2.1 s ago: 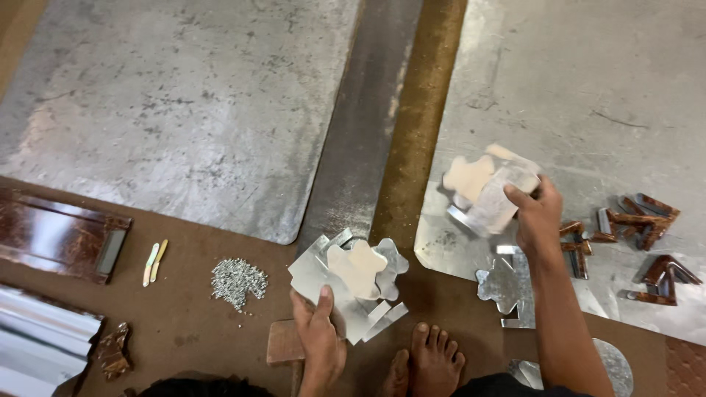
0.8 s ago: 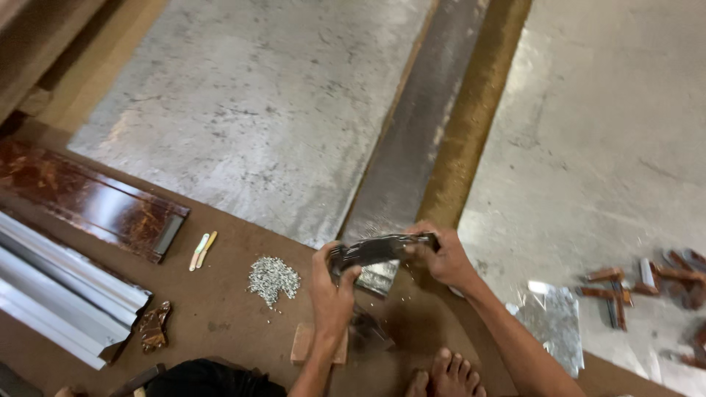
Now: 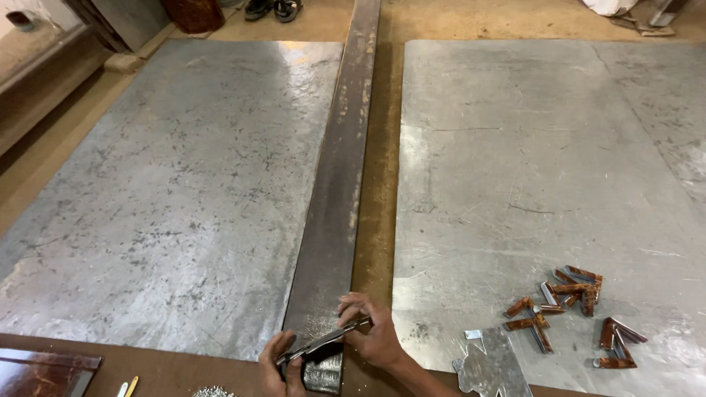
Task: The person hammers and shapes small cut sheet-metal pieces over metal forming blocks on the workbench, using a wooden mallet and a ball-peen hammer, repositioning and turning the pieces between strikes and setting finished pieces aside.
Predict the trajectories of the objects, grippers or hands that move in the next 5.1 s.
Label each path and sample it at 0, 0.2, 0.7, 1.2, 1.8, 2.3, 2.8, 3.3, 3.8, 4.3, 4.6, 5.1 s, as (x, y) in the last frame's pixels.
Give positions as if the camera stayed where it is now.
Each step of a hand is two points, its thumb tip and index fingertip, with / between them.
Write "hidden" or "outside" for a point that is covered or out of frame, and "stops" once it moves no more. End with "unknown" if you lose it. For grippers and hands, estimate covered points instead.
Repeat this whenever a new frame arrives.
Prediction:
stack of flower-shaped sheet-metal cutouts: (323, 341) (325, 341) (317, 344) (317, 344) (373, 396) (352, 379) outside outside (595, 325) (511, 291) (496, 288) (496, 288)
stack of flower-shaped sheet-metal cutouts: (492, 365) (492, 365) (492, 365) (492, 365) (492, 365) (492, 365) (492, 365) (492, 365) (492, 365) (492, 365) (492, 365) (429, 337)
left hand: (297, 354)/(280, 335) (295, 347)/(275, 333) (288, 350)/(288, 349) (292, 346)/(294, 344) outside/(340, 382) (339, 396)/(318, 378) outside outside outside outside outside outside
right hand: (341, 333)/(341, 304) (339, 333)/(341, 305) (332, 336)/(333, 325) (332, 337)/(334, 329) (405, 341)/(369, 327) (414, 313)/(399, 337) outside/(394, 387) outside (614, 308)/(639, 309) (507, 275)/(503, 260) (502, 379)/(482, 324) (455, 318)/(451, 306)

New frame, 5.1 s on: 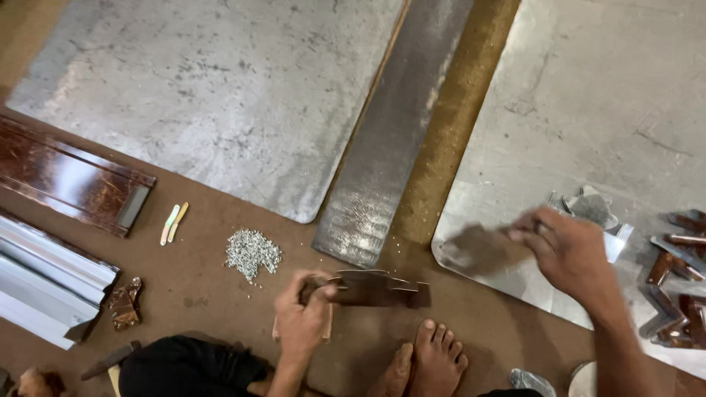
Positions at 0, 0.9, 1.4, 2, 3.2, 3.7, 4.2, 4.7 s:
stack of flower-shaped sheet-metal cutouts: (485, 249) (355, 218) (406, 308) (382, 287) (384, 264) (388, 260) (403, 252) (404, 258)
left hand: (328, 292)/(325, 285) (338, 231)/(325, 222) (371, 290)/(368, 276) (358, 267)/(337, 249) (367, 274)/(339, 245) (348, 266)/(336, 238) (389, 301)/(348, 256) (390, 315)/(344, 268)
right hand: (521, 238)/(522, 225) (369, 222)/(385, 211) (412, 258)/(408, 253) (430, 248)/(418, 245) (451, 254)/(437, 235) (468, 230)/(453, 232) (456, 237)/(448, 229) (477, 245)/(451, 233)

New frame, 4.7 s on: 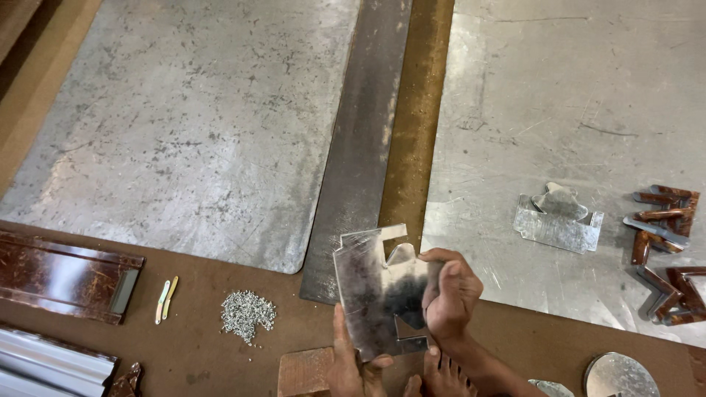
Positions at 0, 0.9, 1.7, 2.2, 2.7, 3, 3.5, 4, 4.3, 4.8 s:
stack of flower-shaped sheet-metal cutouts: (386, 291) (371, 279) (386, 298) (393, 240) (367, 210) (369, 209) (379, 205) (368, 207) (368, 207) (376, 207)
wooden mallet: (306, 373) (306, 373) (306, 373) (306, 373) (156, 381) (300, 174) (349, 211) (107, 353) (268, 249) (340, 216)
left hand: (388, 349)/(336, 311) (337, 292)/(335, 298) (346, 312)/(333, 291) (287, 345)/(265, 313) outside/(234, 358) (340, 268)/(317, 252) (301, 340)/(288, 314) (216, 314)/(186, 307) (323, 259)/(307, 252) (319, 306)/(302, 295)
right hand: (451, 265)/(427, 257) (392, 293)/(393, 283) (402, 272)/(405, 272) (403, 222)/(406, 243) (378, 192)/(393, 217) (381, 189)/(384, 193) (383, 190)/(383, 187) (378, 187)/(380, 189) (380, 189)/(387, 197) (381, 188)/(385, 184)

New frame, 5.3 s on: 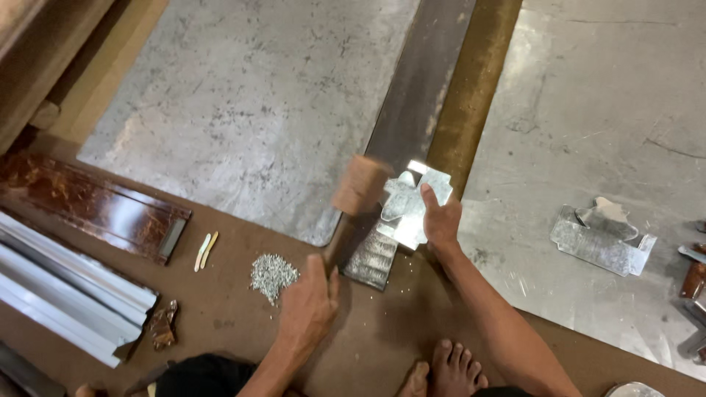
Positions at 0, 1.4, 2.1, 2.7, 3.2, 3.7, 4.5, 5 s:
stack of flower-shaped sheet-metal cutouts: (415, 204) (416, 213) (399, 211) (398, 212) (408, 223) (426, 289) (408, 281) (408, 279)
wooden mallet: (361, 185) (369, 190) (388, 128) (386, 161) (347, 257) (313, 340) stops
left hand: (335, 274)/(322, 272) (335, 251)/(328, 238) (345, 234)/(335, 218) (351, 253)/(342, 233) unknown
right hand: (426, 188)/(429, 180) (437, 193)/(435, 211) (424, 188)/(418, 199) (422, 189)/(421, 200) (444, 204)/(430, 218) (516, 267)/(470, 242) (471, 244)/(461, 248) (493, 269)/(459, 256)

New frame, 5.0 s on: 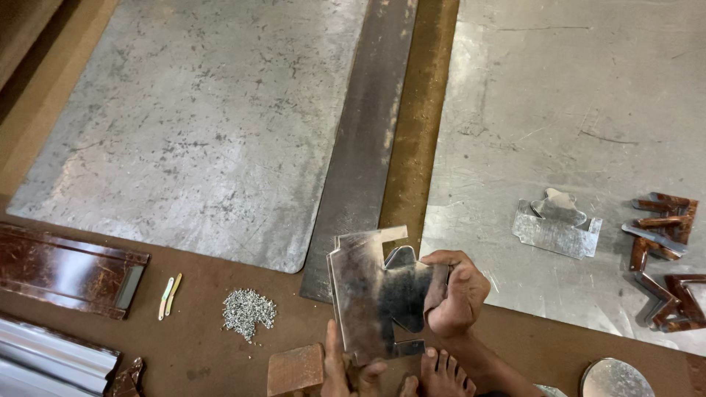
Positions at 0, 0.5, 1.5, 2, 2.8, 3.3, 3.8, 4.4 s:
stack of flower-shaped sheet-metal cutouts: (384, 293) (394, 304) (363, 308) (433, 373) (556, 237) stops
left hand: (371, 357)/(328, 326) (376, 363)/(339, 324) (353, 328)/(347, 315) (396, 373)/(412, 348) (423, 380)/(444, 358) (433, 355)/(453, 338) outside/(471, 380) (453, 382)/(466, 355)
right hand: (463, 271)/(430, 263) (485, 271)/(443, 273) (439, 292)/(430, 257) (465, 369)/(451, 363) (552, 317)/(556, 288) (465, 359)/(471, 343) outside outside

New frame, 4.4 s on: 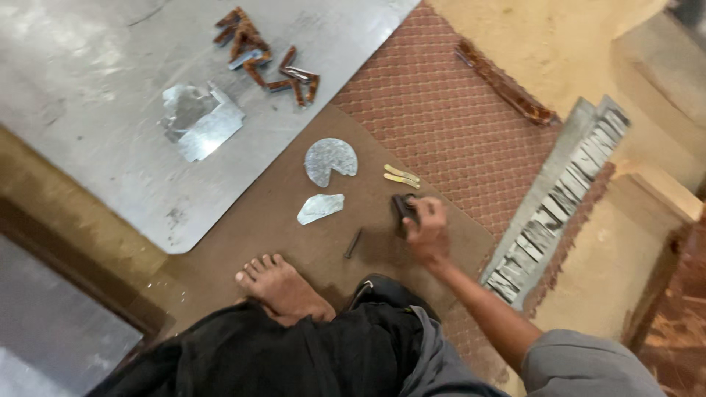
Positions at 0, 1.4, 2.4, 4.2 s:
dark metal forming block: (405, 212) (116, 344) (123, 347) (123, 347)
left hand: (287, 265)/(272, 244) outside outside outside
right hand: (403, 224)/(409, 205) (130, 324)/(101, 342) (177, 247)/(176, 238) unknown

